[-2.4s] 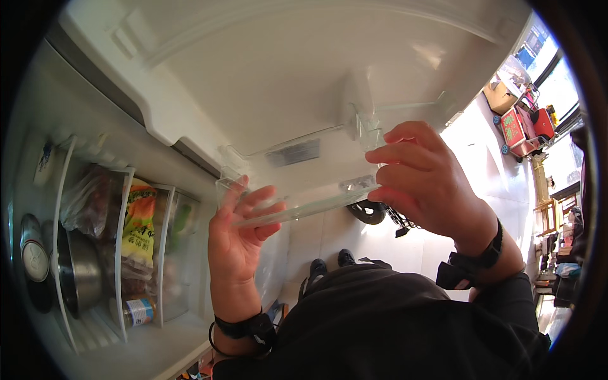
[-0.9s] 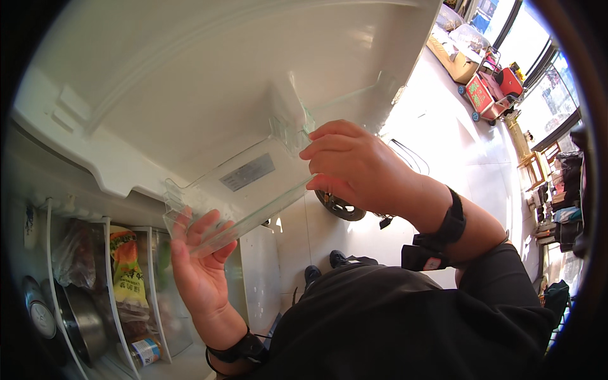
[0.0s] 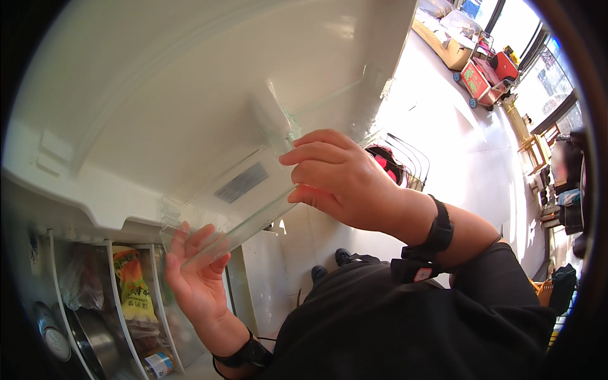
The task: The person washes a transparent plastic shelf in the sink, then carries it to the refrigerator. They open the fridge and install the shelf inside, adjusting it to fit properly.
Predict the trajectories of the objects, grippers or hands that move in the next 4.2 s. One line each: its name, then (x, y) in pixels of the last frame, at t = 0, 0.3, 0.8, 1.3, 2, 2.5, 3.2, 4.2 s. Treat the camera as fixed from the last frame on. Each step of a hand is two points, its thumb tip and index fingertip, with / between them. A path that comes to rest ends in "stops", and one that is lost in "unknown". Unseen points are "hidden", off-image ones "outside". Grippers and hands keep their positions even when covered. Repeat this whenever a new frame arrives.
transparent plastic shelf bin: (233, 201) (233, 199) (233, 194) (222, 204) (223, 209) (215, 223) (225, 216) (238, 206)
left hand: (162, 252)/(185, 224) (158, 255)/(183, 225) (158, 254)/(176, 226) (152, 262)/(168, 232) (154, 262)/(167, 234) (154, 262)/(169, 233) (160, 262)/(175, 231) (169, 253)/(183, 222)
right hand: (296, 199)/(302, 183) (292, 199)/(300, 182) (285, 208)/(288, 190) (286, 210)/(288, 198) (301, 215)/(303, 206) (337, 185)/(339, 163) (340, 177)/(349, 158) (307, 197)/(295, 153)

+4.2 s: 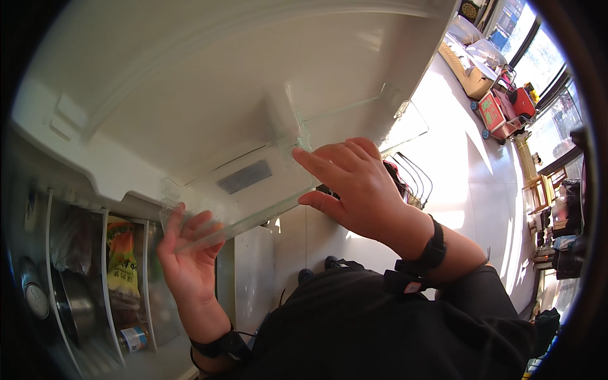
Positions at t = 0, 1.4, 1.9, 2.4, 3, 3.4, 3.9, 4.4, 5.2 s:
transparent plastic shelf bin: (239, 197) (221, 232) (222, 236) (225, 238) (227, 233) (246, 233) (248, 231) (241, 232) (243, 224)
left hand: (164, 231)/(183, 203) (173, 281)/(161, 237) (177, 284)/(164, 244) (181, 283)/(168, 243) (182, 277)/(171, 239) (194, 276)/(187, 239) (198, 275)/(192, 239) (192, 272)/(187, 238) (190, 266)/(185, 232)
right hand: (308, 199)/(303, 155) (307, 219)/(302, 180) (299, 168)/(299, 133) (298, 165)/(300, 120) (309, 197)/(295, 135) (328, 190)/(305, 131) (326, 190)/(304, 126) (318, 189)/(299, 118) (380, 122)/(388, 97)

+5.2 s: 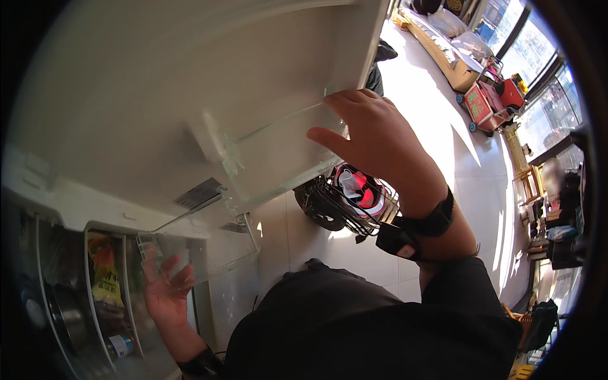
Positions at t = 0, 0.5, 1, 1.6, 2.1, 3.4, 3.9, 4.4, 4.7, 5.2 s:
transparent plastic shelf bin: (201, 239) (203, 241) (192, 227) (185, 220) (184, 216) (180, 220) (183, 218) (183, 215) (184, 213) (180, 216)
left hand: (154, 280)/(151, 248) (152, 278)/(150, 244) (148, 258)/(150, 228) (128, 251)/(142, 224) (120, 253)/(140, 222) (135, 260)/(142, 223) (141, 258)/(147, 223) (137, 262)/(143, 225) (136, 262)/(143, 224) (127, 262)/(140, 229)
right hand: (319, 132)/(331, 102) (333, 118)/(342, 92) (270, 236)/(252, 180) (253, 217)/(234, 181) (247, 215)/(234, 188) (253, 215)/(235, 171) (248, 217)/(246, 195) (242, 244)/(236, 241) (240, 229)/(237, 210) (242, 219)/(243, 175)

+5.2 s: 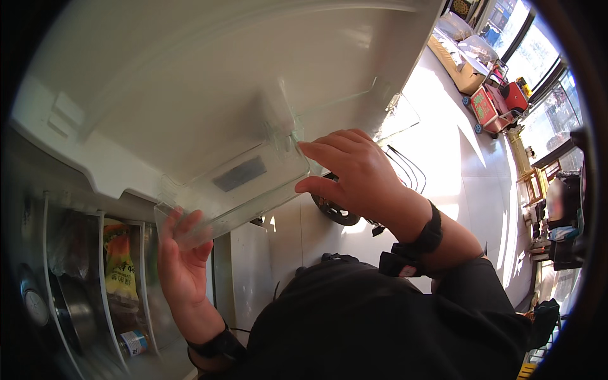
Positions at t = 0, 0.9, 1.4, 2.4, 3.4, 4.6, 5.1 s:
transparent plastic shelf bin: (233, 190) (236, 192) (239, 190) (229, 194) (196, 212) (221, 202) (233, 195)
left hand: (163, 242)/(175, 208) (187, 244)/(182, 204) (182, 248)/(174, 206) (152, 264)/(160, 219) (146, 267)/(149, 227) (141, 264)/(148, 226) (155, 268)/(167, 218)
right hand: (303, 192)/(306, 149) (307, 193)/(308, 145) (310, 199)/(303, 156) (302, 204)/(300, 168) (552, 193)/(540, 195) (294, 209)/(283, 161) (306, 201)/(291, 159)

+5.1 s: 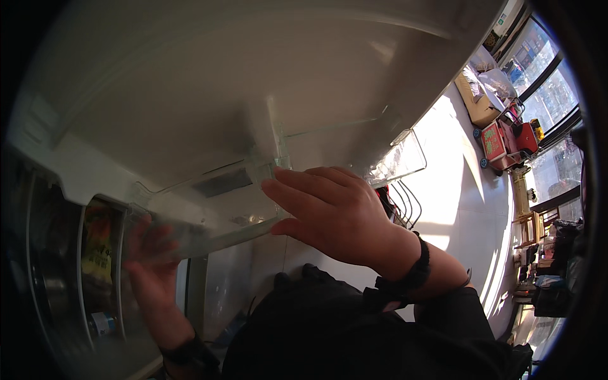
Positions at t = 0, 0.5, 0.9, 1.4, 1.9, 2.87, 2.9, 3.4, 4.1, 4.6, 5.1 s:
transparent plastic shelf bin: (207, 211) (208, 217) (208, 218) (208, 212) (207, 216) (212, 225) (214, 225) (216, 217) (213, 212) (209, 208) (214, 203)
left hand: (124, 270)/(144, 216) (124, 266)/(146, 216) (131, 265)/(152, 218) (132, 246)/(151, 211) (164, 276)/(154, 219) (187, 289)/(163, 230) (189, 288)/(165, 230) (188, 278)/(173, 228) (172, 271)/(165, 221) (165, 252)/(153, 214) (161, 247)/(160, 211)
right hand: (282, 232)/(271, 187) (285, 233)/(276, 191) (287, 232)/(282, 191) (289, 221)/(280, 178) (307, 215)/(288, 180) (269, 172)/(275, 144) (271, 174)/(276, 145) (281, 165)/(281, 140) (285, 174)/(287, 162) (283, 173)/(307, 112) (277, 152)/(291, 108)

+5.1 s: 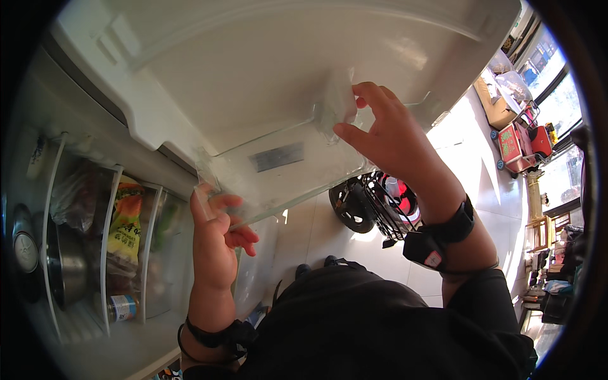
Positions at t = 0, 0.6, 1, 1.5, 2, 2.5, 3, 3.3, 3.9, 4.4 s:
transparent plastic shelf bin: (280, 169) (283, 170) (278, 171) (272, 173) (275, 170) (272, 171) (270, 173) (264, 176) (263, 173) (263, 168)
left hand: (218, 214)/(212, 181) (237, 206)/(214, 180) (231, 211)/(212, 180) (222, 209)/(206, 180) (229, 206)/(208, 182) (232, 211)/(211, 182) (217, 210)/(205, 176) (208, 214)/(194, 183) (205, 205)/(195, 180) (205, 199)/(193, 177)
right hand: (344, 125)/(354, 90) (350, 133)/(351, 99) (353, 177)/(362, 122) (346, 186)/(355, 166) (339, 187)/(347, 173) (337, 187)/(347, 174) (335, 212)/(358, 194) (333, 204)/(346, 188) (334, 197)/(349, 182) (333, 191)/(349, 178)

